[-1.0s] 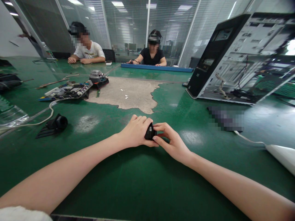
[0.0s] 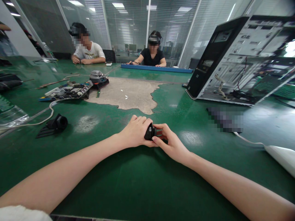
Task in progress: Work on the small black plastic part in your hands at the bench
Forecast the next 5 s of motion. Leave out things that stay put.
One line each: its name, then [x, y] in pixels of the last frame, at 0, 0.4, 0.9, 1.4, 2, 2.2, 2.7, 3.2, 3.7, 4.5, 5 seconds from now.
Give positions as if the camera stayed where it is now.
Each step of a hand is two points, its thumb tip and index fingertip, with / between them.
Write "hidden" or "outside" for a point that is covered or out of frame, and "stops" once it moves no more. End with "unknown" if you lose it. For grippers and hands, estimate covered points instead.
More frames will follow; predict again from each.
right hand: [154, 139]/[153, 128] [155, 139]/[153, 128] [156, 138]/[154, 131] [155, 139]/[153, 132] [157, 139]/[153, 134] [156, 138]/[154, 127] [157, 139]/[154, 132] [157, 138]/[155, 133] [156, 139]/[155, 132] [153, 136]/[155, 130] [154, 135]/[153, 129]

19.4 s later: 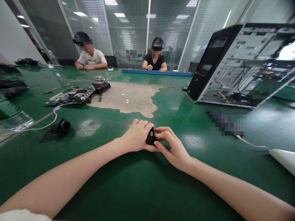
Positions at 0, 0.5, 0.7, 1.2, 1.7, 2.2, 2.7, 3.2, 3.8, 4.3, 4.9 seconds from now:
right hand: [157, 143]/[154, 138] [156, 142]/[154, 132] [157, 143]/[154, 137] [156, 143]/[154, 133] [156, 142]/[154, 132] [157, 142]/[155, 133] stops

